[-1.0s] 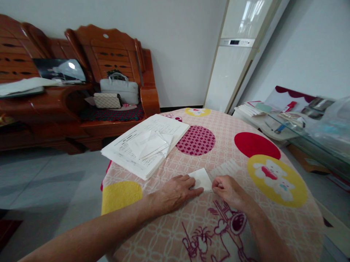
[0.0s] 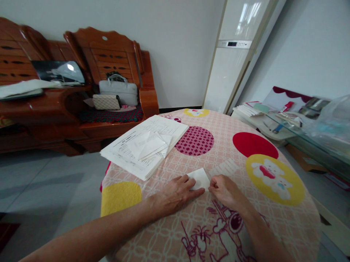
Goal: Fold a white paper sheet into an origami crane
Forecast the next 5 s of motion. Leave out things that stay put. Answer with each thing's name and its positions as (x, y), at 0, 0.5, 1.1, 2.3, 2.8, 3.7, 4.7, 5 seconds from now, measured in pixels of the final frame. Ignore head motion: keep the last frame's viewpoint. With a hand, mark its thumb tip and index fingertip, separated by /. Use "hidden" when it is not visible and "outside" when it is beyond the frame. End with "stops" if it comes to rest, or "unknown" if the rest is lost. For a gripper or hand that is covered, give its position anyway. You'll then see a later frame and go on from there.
small folded white paper: (200, 178) (201, 179) (197, 177) (200, 179) (202, 179) (207, 169) (195, 180) (196, 190)
left hand: (193, 198)/(204, 191) (193, 197)/(202, 190) (190, 196)/(195, 193) (195, 184)/(194, 175) (196, 185)/(200, 173) (198, 165)/(200, 162) (196, 176)/(192, 178) (198, 186)/(193, 184)
right hand: (212, 187)/(212, 191) (216, 188)/(217, 191) (206, 188)/(203, 189) (207, 187)/(211, 191) (208, 188)/(207, 180) (204, 181)/(205, 184) (214, 182)/(200, 169) (211, 191)/(202, 194)

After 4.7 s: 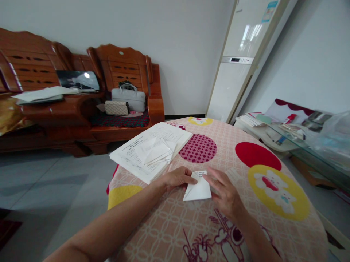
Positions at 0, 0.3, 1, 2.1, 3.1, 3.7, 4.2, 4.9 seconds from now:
small folded white paper: (199, 187) (199, 197) (203, 190) (205, 190) (205, 190) (205, 190) (202, 192) (196, 192)
left hand: (200, 183)/(195, 185) (201, 194)/(196, 191) (200, 203)/(202, 198) (199, 193)/(197, 194) (200, 193)/(197, 194) (200, 194)/(197, 194) (199, 193)/(198, 195) (187, 191)/(192, 191)
right hand: (216, 190)/(204, 176) (213, 199)/(204, 202) (209, 202)/(206, 207) (209, 198)/(210, 204) (209, 199)/(212, 205) (211, 201)/(212, 202) (205, 189)/(202, 190) (203, 196)/(203, 191)

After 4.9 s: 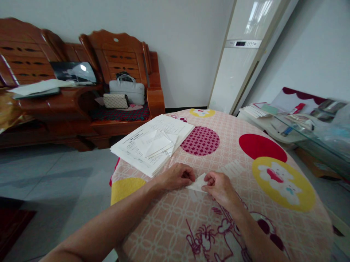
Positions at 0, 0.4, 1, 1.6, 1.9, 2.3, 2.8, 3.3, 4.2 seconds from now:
small folded white paper: (198, 184) (199, 183) (200, 182) (198, 184) (198, 184) (201, 184) (206, 181) (209, 174) (206, 180)
left hand: (189, 183)/(194, 183) (192, 185)/(194, 185) (200, 189)/(197, 180) (184, 186)/(192, 182) (185, 176)/(192, 177) (200, 181)/(201, 177) (205, 184)/(202, 182) (215, 176)/(214, 171) (213, 175)/(209, 176)
right hand: (205, 188)/(205, 183) (204, 188)/(205, 183) (204, 187)/(205, 183) (204, 188)/(205, 183) (205, 187)/(205, 183) (208, 189)/(208, 183) (211, 188)/(219, 189) (216, 173)/(212, 176) (214, 174)/(208, 171)

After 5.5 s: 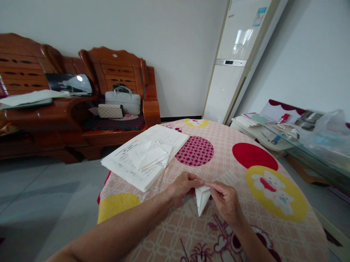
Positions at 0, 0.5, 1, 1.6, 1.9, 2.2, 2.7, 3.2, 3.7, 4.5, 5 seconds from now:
small folded white paper: (202, 198) (202, 196) (202, 196) (203, 197) (205, 196) (205, 196) (207, 199) (206, 204) (206, 205) (208, 208) (210, 207)
left hand: (205, 183)/(205, 187) (206, 185)/(203, 186) (205, 183)/(203, 185) (207, 185)/(205, 187) (205, 180)/(202, 186) (205, 181)/(201, 187) (205, 183)/(201, 188) (207, 191)/(203, 195) (208, 192)/(202, 195) (210, 192)/(202, 195) (213, 200)/(203, 199)
right hand: (210, 188)/(203, 184) (209, 187)/(204, 189) (212, 185)/(205, 189) (211, 185)/(208, 194) (213, 185)/(210, 192) (212, 185)/(209, 192) (213, 185)/(210, 193) (210, 188)/(211, 200) stops

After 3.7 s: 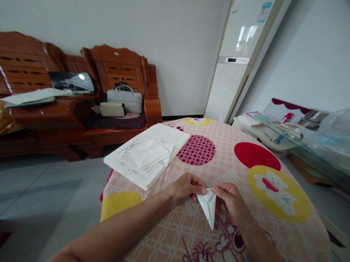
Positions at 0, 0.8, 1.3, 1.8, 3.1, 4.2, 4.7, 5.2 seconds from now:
small folded white paper: (208, 205) (210, 207) (212, 206) (211, 193) (209, 199) (205, 195) (207, 186) (209, 181)
left hand: (210, 192)/(204, 194) (212, 191)/(203, 195) (215, 199)/(205, 198) (209, 184)/(202, 194) (211, 191)/(208, 197) (210, 182)/(202, 192) (204, 174)/(201, 187) (207, 187)/(204, 168)
right hand: (212, 187)/(215, 199) (210, 187)/(214, 197) (210, 187)/(214, 196) (209, 189)/(207, 194) (209, 196)/(204, 201) (208, 191)/(210, 201) (218, 181)/(217, 192) (218, 181)/(218, 190)

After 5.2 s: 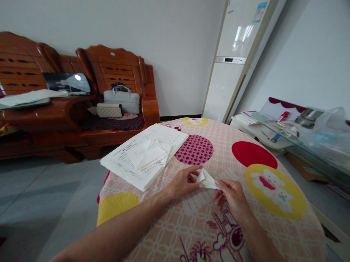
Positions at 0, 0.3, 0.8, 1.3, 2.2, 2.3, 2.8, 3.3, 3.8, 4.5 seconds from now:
small folded white paper: (207, 180) (206, 183) (205, 186) (203, 186) (204, 184) (204, 185) (205, 187) (206, 190) stops
left hand: (204, 186)/(202, 168) (203, 187)/(202, 168) (201, 187)/(203, 175) (198, 182)/(199, 175) (197, 184)/(199, 175) (195, 185)/(200, 177) (192, 187)/(201, 190) (199, 199)/(207, 192) (198, 196)/(207, 184) (199, 196)/(205, 181)
right hand: (215, 180)/(215, 189) (213, 182)/(215, 193) (213, 184)/(217, 197) (212, 188)/(210, 187) (215, 187)/(210, 186) (215, 188)/(210, 186) (214, 188)/(210, 187) (216, 190)/(212, 190) (219, 196)/(213, 189) (218, 195)/(212, 188)

